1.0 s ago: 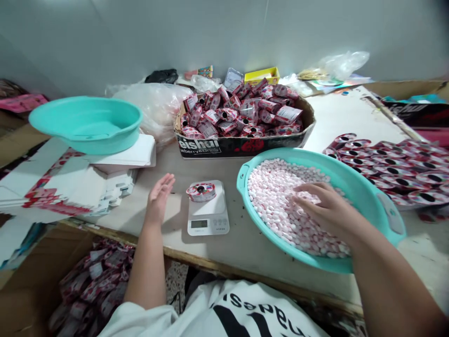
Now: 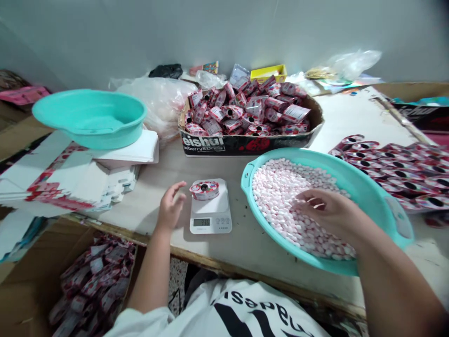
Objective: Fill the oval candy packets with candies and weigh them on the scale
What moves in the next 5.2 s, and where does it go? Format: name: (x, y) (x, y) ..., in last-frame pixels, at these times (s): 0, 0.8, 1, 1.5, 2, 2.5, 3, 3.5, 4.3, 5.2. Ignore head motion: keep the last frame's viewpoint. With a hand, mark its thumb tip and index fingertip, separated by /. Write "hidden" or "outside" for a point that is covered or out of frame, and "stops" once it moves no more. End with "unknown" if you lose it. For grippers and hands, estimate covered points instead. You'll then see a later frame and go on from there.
oval red and pink candy packet: (205, 190) (299, 160) (289, 165) (287, 169) (279, 176) (284, 183) (233, 171) (200, 188) stops
left hand: (185, 192)/(183, 184) (277, 161)/(300, 153) (269, 167)/(288, 159) (267, 171)/(289, 166) (271, 176)/(286, 173) (268, 180)/(287, 179) (235, 180)/(230, 165) (188, 191)/(176, 176) (174, 182)/(172, 179) (174, 181)/(175, 183)

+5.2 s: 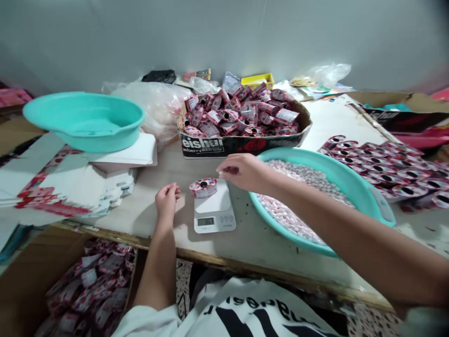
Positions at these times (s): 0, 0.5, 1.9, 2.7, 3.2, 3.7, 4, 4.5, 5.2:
left hand: (176, 183)/(177, 185) (179, 183)/(181, 185) (183, 185)/(186, 185) (178, 183)/(181, 184) (179, 183)/(182, 185) (170, 183)/(171, 183) (220, 228)/(222, 227) (239, 248)/(252, 242) (232, 233)/(239, 222)
right hand: (224, 173)/(219, 175) (218, 169)/(218, 173) (308, 203)/(308, 207) (209, 170)/(207, 175) (232, 162)/(229, 165) (333, 198)/(333, 191) (313, 208)/(312, 207) (314, 208)/(311, 208) (319, 203)/(316, 190)

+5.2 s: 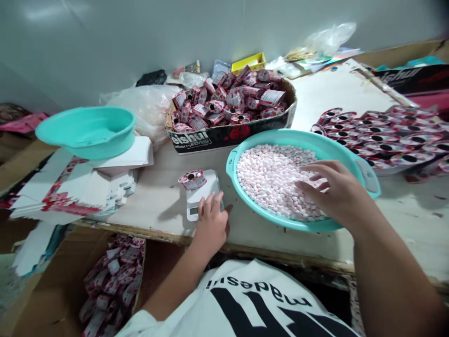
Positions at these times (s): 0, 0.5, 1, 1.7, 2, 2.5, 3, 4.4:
left hand: (222, 220)/(229, 209) (225, 207)/(226, 209) (244, 177)/(232, 157) (191, 191)/(186, 193) (182, 191)/(181, 193) (195, 171)/(192, 166) (197, 174)/(198, 177) (162, 188)/(160, 185)
right hand: (297, 182)/(298, 170) (300, 181)/(297, 173) (299, 182)/(297, 175) (299, 182)/(297, 178) (298, 183)/(297, 180) (303, 181)/(299, 180) (303, 180)/(299, 180) (286, 195)/(286, 190)

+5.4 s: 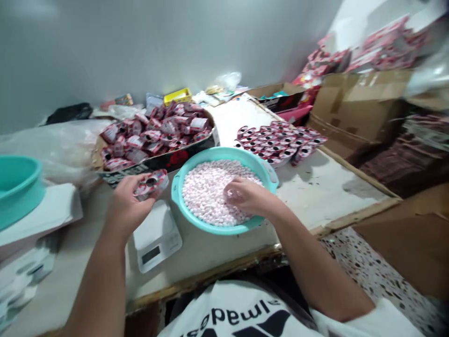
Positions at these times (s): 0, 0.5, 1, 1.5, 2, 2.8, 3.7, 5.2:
oval red and pink candy packet: (151, 185) (303, 155) (290, 159) (290, 159) hidden hidden hidden hidden
oval red and pink candy packet: hidden hidden hidden (200, 122) (210, 178) (201, 175) (209, 180) (206, 177)
left hand: (158, 190)/(152, 174) (297, 163)/(291, 158) (272, 132)/(260, 135) (204, 136)/(200, 132) (212, 182)/(213, 169) (203, 178)/(202, 167) (206, 185)/(209, 172) (209, 181)/(207, 169)

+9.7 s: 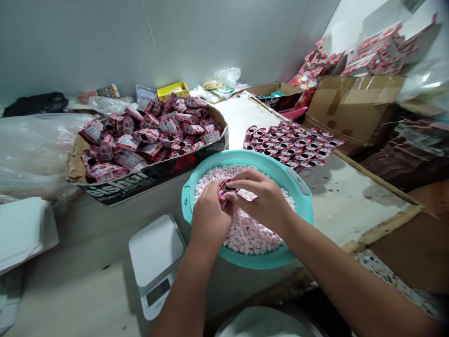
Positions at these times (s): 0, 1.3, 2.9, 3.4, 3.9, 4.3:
oval red and pink candy packet: (226, 192) (149, 242) stops
left hand: (227, 197)/(229, 180) (155, 257)/(146, 226) (126, 222)/(127, 217) (130, 223)/(132, 219) stops
right hand: (228, 194)/(227, 189) (213, 180)/(216, 165) (219, 187)/(221, 182) (211, 187)/(216, 181) (213, 200)/(209, 189) (214, 203)/(214, 197)

